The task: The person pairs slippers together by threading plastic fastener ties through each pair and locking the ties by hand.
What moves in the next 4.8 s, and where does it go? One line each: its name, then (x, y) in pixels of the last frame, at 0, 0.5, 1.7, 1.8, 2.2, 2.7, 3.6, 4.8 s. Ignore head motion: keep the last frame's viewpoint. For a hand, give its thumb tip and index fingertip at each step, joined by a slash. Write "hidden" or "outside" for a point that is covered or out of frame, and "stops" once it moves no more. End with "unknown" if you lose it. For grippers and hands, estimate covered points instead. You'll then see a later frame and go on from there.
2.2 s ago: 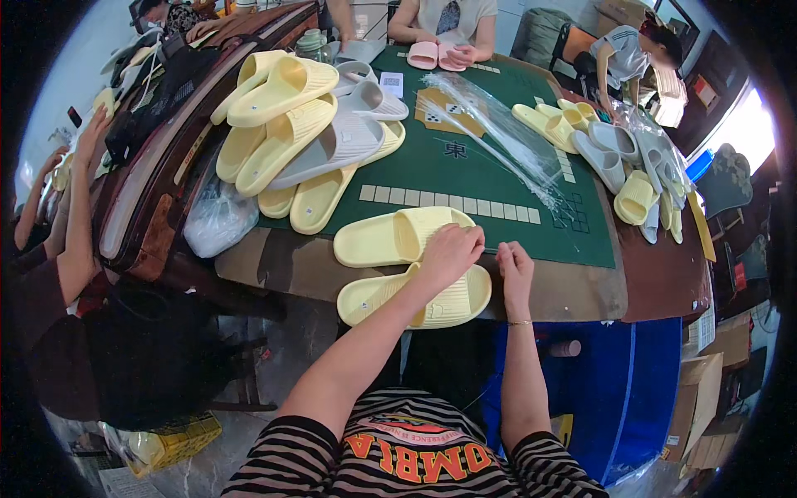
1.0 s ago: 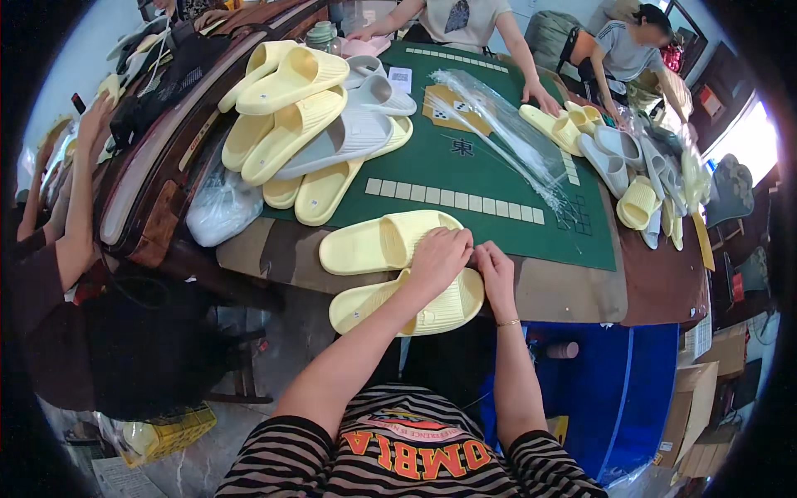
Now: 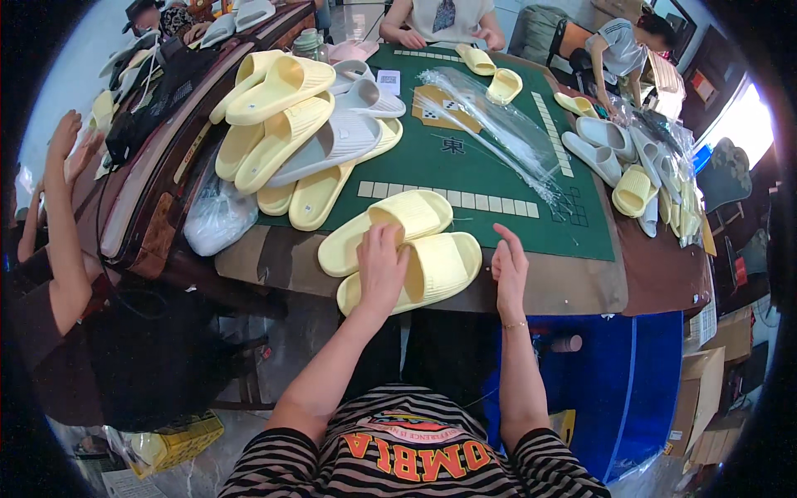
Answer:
thin clear plastic fastener tie: (493, 253) (422, 300) (482, 255) (482, 257) (460, 250) (450, 251) (430, 240) (436, 204)
left hand: (405, 251)/(400, 235) (423, 310)/(419, 300) (428, 283)/(427, 257) (428, 284)/(426, 256) (429, 280)/(429, 264) (416, 262)/(411, 258) (340, 233)/(344, 232) (410, 213)/(408, 209)
right hand: (503, 241)/(495, 227) (427, 299)/(422, 281) (488, 252)/(491, 253) (487, 257)/(490, 256) (467, 256)/(465, 251) (484, 253)/(485, 250) (544, 232)/(541, 233) (437, 209)/(433, 211)

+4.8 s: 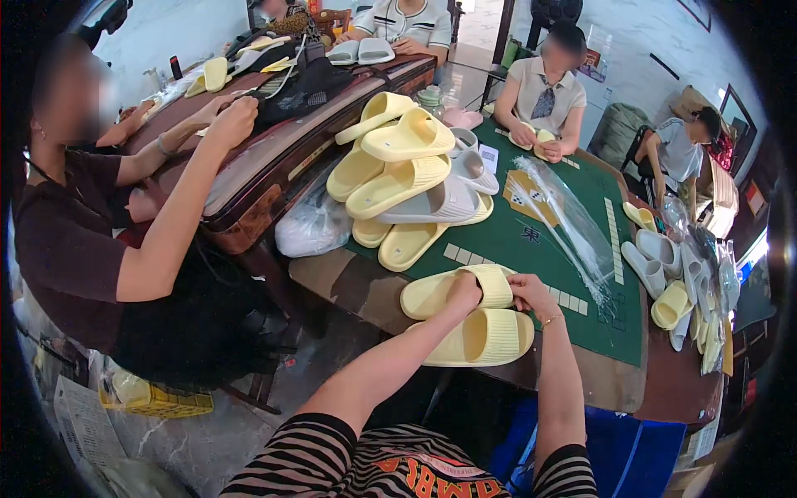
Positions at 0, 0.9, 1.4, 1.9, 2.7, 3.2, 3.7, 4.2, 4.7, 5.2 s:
pale yellow slipper: (461, 290) (463, 289) (462, 291) (462, 291) (460, 294) (425, 303) (370, 249) (379, 225) stops
pale yellow slipper: (471, 339) (471, 339) (471, 339) (471, 339) (467, 342) (427, 358) (372, 296) (377, 272) stops
thin clear plastic fastener tie: (504, 283) (515, 304) (521, 307) (515, 309) (510, 311) hidden hidden hidden hidden hidden
left hand: (479, 284)/(477, 280) (483, 292)/(483, 289) (486, 304)/(480, 302) (488, 310)/(479, 302) (479, 317)/(475, 308) (432, 334)/(431, 325) (373, 270)/(376, 260) (373, 249)/(378, 234) (450, 312)/(464, 300) (517, 310)/(525, 294)
right hand: (504, 287)/(501, 288) (559, 304)/(553, 306) (572, 308)/(566, 307) (637, 338)/(633, 332) (577, 327)/(576, 327) (576, 327)/(576, 327) (577, 328)/(576, 328) (577, 328)/(576, 328) (575, 331)/(576, 326) (591, 325)/(585, 324)

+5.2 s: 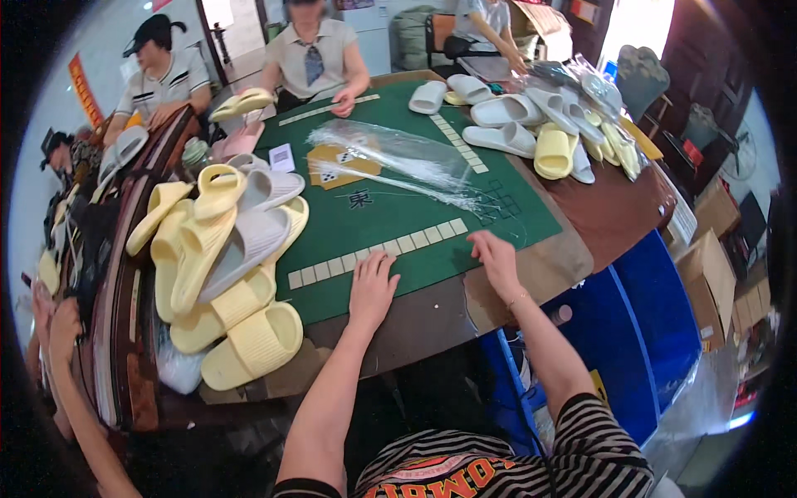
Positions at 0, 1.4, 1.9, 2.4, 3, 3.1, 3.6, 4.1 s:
pale yellow slipper: hidden (404, 256) (391, 284) (369, 282) stops
pale yellow slipper: (555, 149) (398, 303) (379, 336) (393, 327) (383, 337) (377, 336) (390, 332) (390, 332)
thin clear plastic fastener tie: hidden hidden (475, 327) (456, 294) (418, 302) (415, 300) (415, 299) (408, 274)
left hand: (396, 277)/(390, 258) (398, 334)/(377, 310) (387, 314)/(366, 284) (394, 294)/(385, 284) (390, 316)/(383, 308) (385, 312)/(380, 309) (343, 303)/(346, 307) (314, 274)/(322, 276)
right hand: (478, 235)/(472, 238) (450, 326)/(450, 318) (494, 317)/(478, 323) (463, 301)/(459, 297) (423, 313)/(420, 307) (422, 311)/(420, 306) (480, 279)/(481, 276) (504, 251)/(505, 255)

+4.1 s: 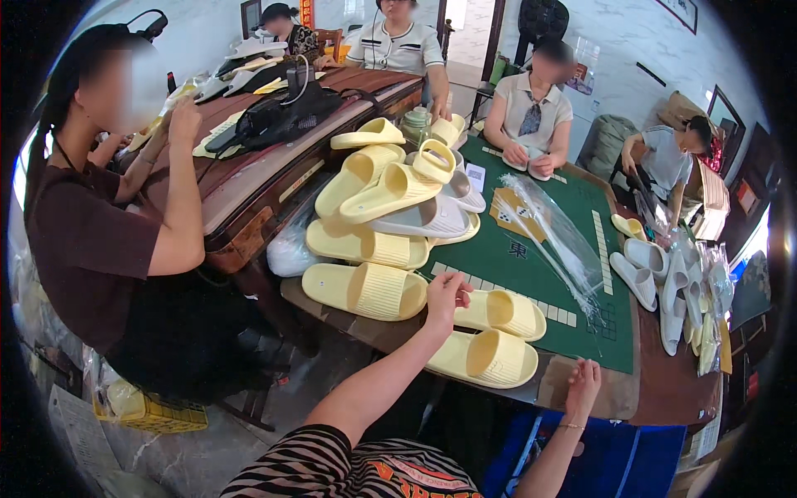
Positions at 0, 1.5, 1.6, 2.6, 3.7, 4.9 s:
pale yellow slipper: (491, 311) (485, 314) (486, 313) (486, 311) (474, 302) (477, 298)
thin clear plastic fastener tie: (521, 326) (530, 315) (532, 315) (537, 324) hidden (490, 322)
left hand: (461, 275)/(464, 281) (509, 308)/(508, 303) (511, 309)/(510, 304) (490, 335)/(502, 319) (484, 327)/(492, 306) (455, 334)/(455, 325)
right hand: (589, 359)/(586, 363) (528, 320)/(527, 319) (530, 320)/(529, 320) (594, 322)/(590, 318) (531, 323)/(529, 317) (534, 321)/(532, 315)

